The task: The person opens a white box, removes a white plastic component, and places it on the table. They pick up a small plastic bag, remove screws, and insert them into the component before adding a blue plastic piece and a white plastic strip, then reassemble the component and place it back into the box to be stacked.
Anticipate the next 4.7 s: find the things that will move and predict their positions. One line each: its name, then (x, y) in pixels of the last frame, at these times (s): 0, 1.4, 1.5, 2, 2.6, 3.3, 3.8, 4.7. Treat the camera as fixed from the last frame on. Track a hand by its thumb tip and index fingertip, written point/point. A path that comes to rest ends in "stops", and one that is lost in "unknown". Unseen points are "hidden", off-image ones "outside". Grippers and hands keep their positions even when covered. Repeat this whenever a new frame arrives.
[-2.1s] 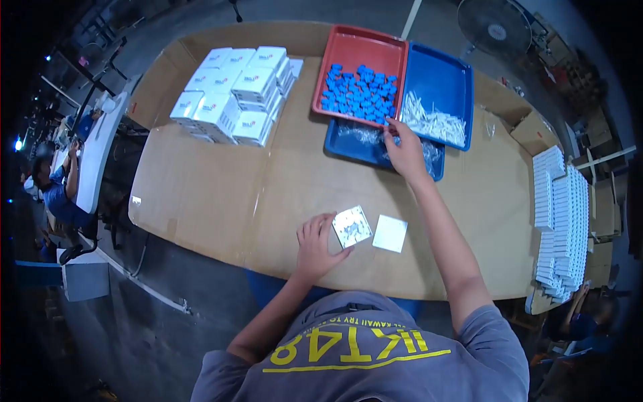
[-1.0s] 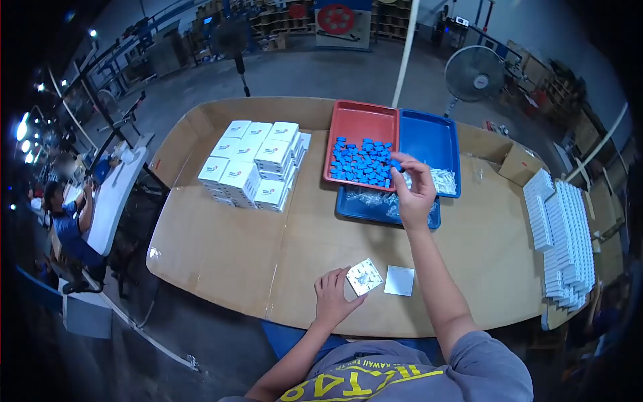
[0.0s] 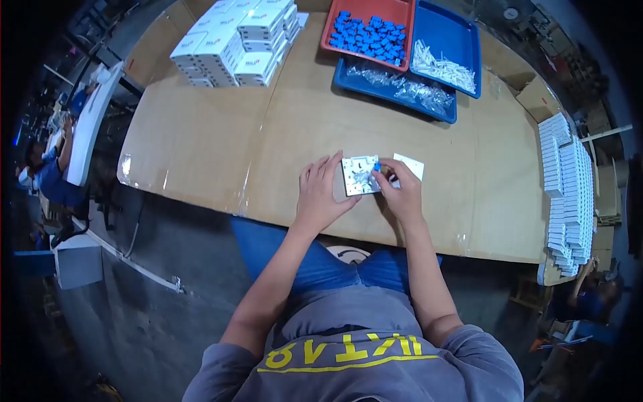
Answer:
white plastic housing base: (361, 175) (361, 175) (362, 175) (363, 180) (349, 201) (369, 214) (368, 215) (374, 212)
white plastic lid with logo: (410, 167) (405, 172) (405, 176) (409, 181) (406, 178) (382, 190) (377, 205) (381, 199)
small blue plastic piece: (377, 167) (358, 158) (358, 157) (361, 163) (367, 213) (386, 228) stops
left hand: (356, 198)/(339, 155) (354, 195)/(335, 153) (361, 199)/(340, 154) (363, 203)/(349, 163) (324, 181)/(358, 179) (348, 188)/(379, 191) (346, 189)/(379, 189) (352, 189)/(382, 191)
right hand: (377, 175)/(381, 164) (400, 185)/(403, 164) (402, 194)/(407, 174) (423, 176)/(422, 178) (402, 196)/(409, 168) (391, 199)/(378, 181) (377, 212)/(367, 193) (379, 199)/(368, 196)

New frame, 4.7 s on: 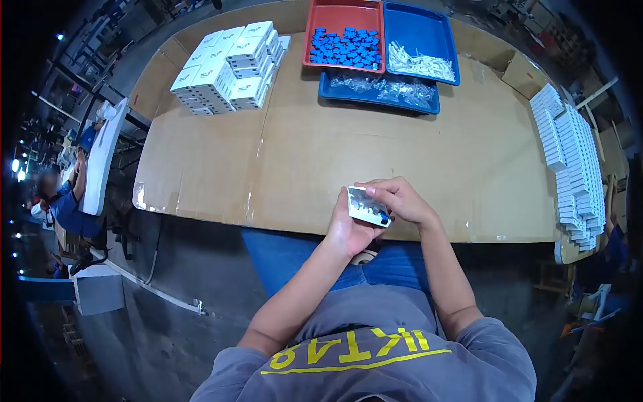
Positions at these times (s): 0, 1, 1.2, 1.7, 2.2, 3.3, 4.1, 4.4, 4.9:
white plastic housing base: (368, 207) (351, 212) (351, 211) (369, 204) (366, 209) stops
white plastic lid with logo: (368, 191) (364, 201) (365, 202) (386, 179) (366, 192) (375, 187) (364, 192) stops
left hand: (344, 188)/(372, 186) (331, 184)/(363, 180) (331, 183)/(364, 180) (343, 183)/(376, 181) (340, 187)/(371, 185) (343, 183)/(372, 185) stops
right hand: (367, 191)/(358, 191) (367, 228)/(352, 190) (370, 229)/(354, 191) (395, 175)/(375, 162) (372, 199)/(361, 185) (383, 186)/(367, 177) (371, 196)/(359, 186) stops

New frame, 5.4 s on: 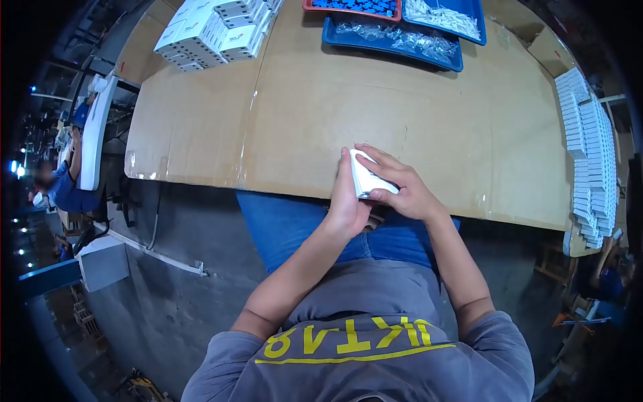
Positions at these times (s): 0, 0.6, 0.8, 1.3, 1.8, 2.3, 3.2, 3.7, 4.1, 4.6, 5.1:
white plastic housing base: (359, 181) (384, 179) (391, 177) (372, 166) (393, 165) (389, 177) (388, 181) (388, 180) (387, 180) stops
white plastic lid with logo: (371, 176) (387, 191) (392, 195) (377, 179) (387, 178) (391, 189) (389, 190) (390, 191) (388, 190) (386, 192) (384, 195)
left hand: (342, 150)/(373, 149) (384, 186)/(386, 157) (392, 197)/(392, 168) (366, 176)/(368, 154) (370, 175)/(357, 134) (386, 199)/(389, 167) (383, 201)/(387, 170) (381, 199)/(387, 170) (381, 197)/(385, 169) (384, 205)/(382, 167) (380, 202)/(381, 174)
right hand: (369, 196)/(358, 159) (415, 176)/(408, 140) (419, 181)/(410, 159) (405, 165)/(397, 144) (391, 180)/(402, 146) (397, 194)/(400, 164) (395, 198)/(399, 172) (395, 199)/(399, 171) (393, 197)/(398, 172) (392, 196)/(395, 172) (387, 204)/(394, 174)

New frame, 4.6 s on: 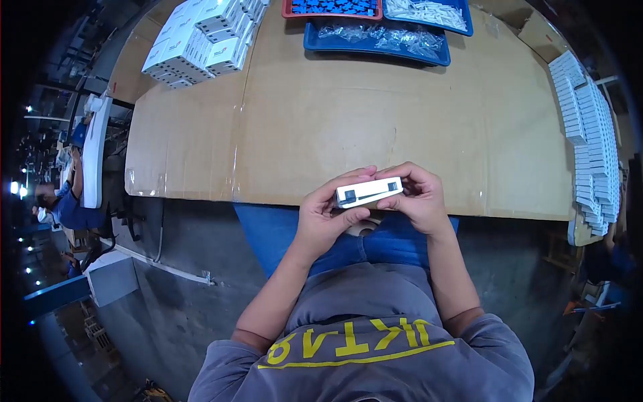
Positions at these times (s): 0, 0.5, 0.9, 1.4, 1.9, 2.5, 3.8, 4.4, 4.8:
white plastic housing base: (369, 189) (367, 190) (367, 190) (368, 205) (390, 229) (391, 197) (390, 180) stops
white plastic lid with logo: (371, 199) (369, 202) (368, 200) (370, 217) (388, 243) (390, 211) (392, 196) stops
left hand: (368, 213)/(365, 174) (364, 211)/(364, 182) (363, 209)/(363, 181) (364, 227)/(366, 197) (381, 257)/(379, 219) (383, 223)/(378, 191) (378, 214)/(368, 174) (388, 209)/(383, 175) (385, 205)/(381, 171)
right hand: (378, 203)/(380, 178) (374, 211)/(379, 180) (374, 207)/(377, 180) (377, 221)/(381, 193) (398, 246)/(403, 215) (403, 214)/(411, 176) (406, 210)/(409, 171) (396, 202)/(400, 171) (395, 204)/(397, 170)

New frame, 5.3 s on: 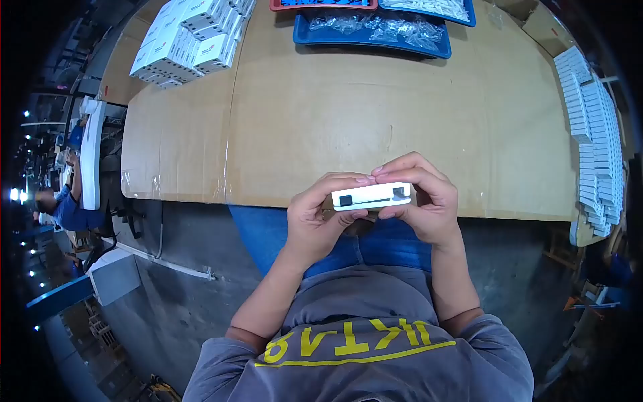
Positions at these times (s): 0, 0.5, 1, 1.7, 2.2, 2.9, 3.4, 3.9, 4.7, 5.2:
white plastic housing base: (371, 194) (370, 192) (370, 193) (364, 204) (369, 196) (359, 181) (363, 183) (365, 192) (366, 180) (355, 177)
white plastic lid with logo: (372, 205) (371, 203) (371, 202) (364, 213) (369, 205) (362, 195) (364, 197) (365, 200) (366, 190) (355, 188)
left hand: (366, 211)/(361, 184) (366, 210)/(363, 183) (366, 210)/(361, 182) (364, 218)/(366, 190) (358, 212)/(348, 186) (361, 204)/(346, 171) (356, 205)/(351, 181) (352, 201)/(353, 184) (352, 193)/(349, 174) (355, 195)/(346, 170)
right hand: (377, 215)/(380, 181) (377, 213)/(379, 179) (377, 209)/(378, 180) (371, 220)/(372, 190) (380, 212)/(393, 175) (375, 206)/(380, 180) (371, 206)/(377, 183) (380, 200)/(380, 185) (371, 197)/(377, 178) (370, 188)/(371, 166)

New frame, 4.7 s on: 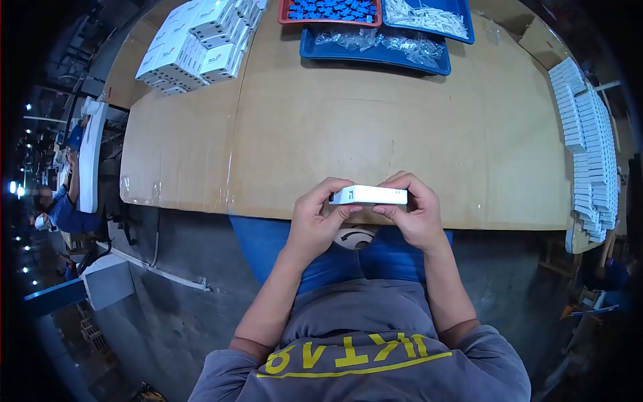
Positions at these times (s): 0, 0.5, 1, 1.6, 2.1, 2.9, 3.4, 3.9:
white plastic housing base: (370, 193) (360, 190) (374, 180) (365, 187) (381, 157) (554, 123) (567, 120) (581, 97)
white plastic lid with logo: (370, 202) (360, 200) (372, 193) (375, 181) (376, 149) (556, 121) (569, 117) (582, 95)
left hand: (356, 206)/(353, 187) (360, 207)/(351, 183) (366, 208)/(353, 170) (379, 219)/(349, 154) (382, 181)/(372, 156) (416, 159)/(419, 141) stops
right hand: (375, 209)/(381, 191) (374, 200)/(375, 179) (393, 180)/(395, 164) (393, 176)/(385, 170) (397, 169)/(405, 137) (567, 136)/(560, 121) (580, 126)/(569, 119) (577, 85)/(587, 105)

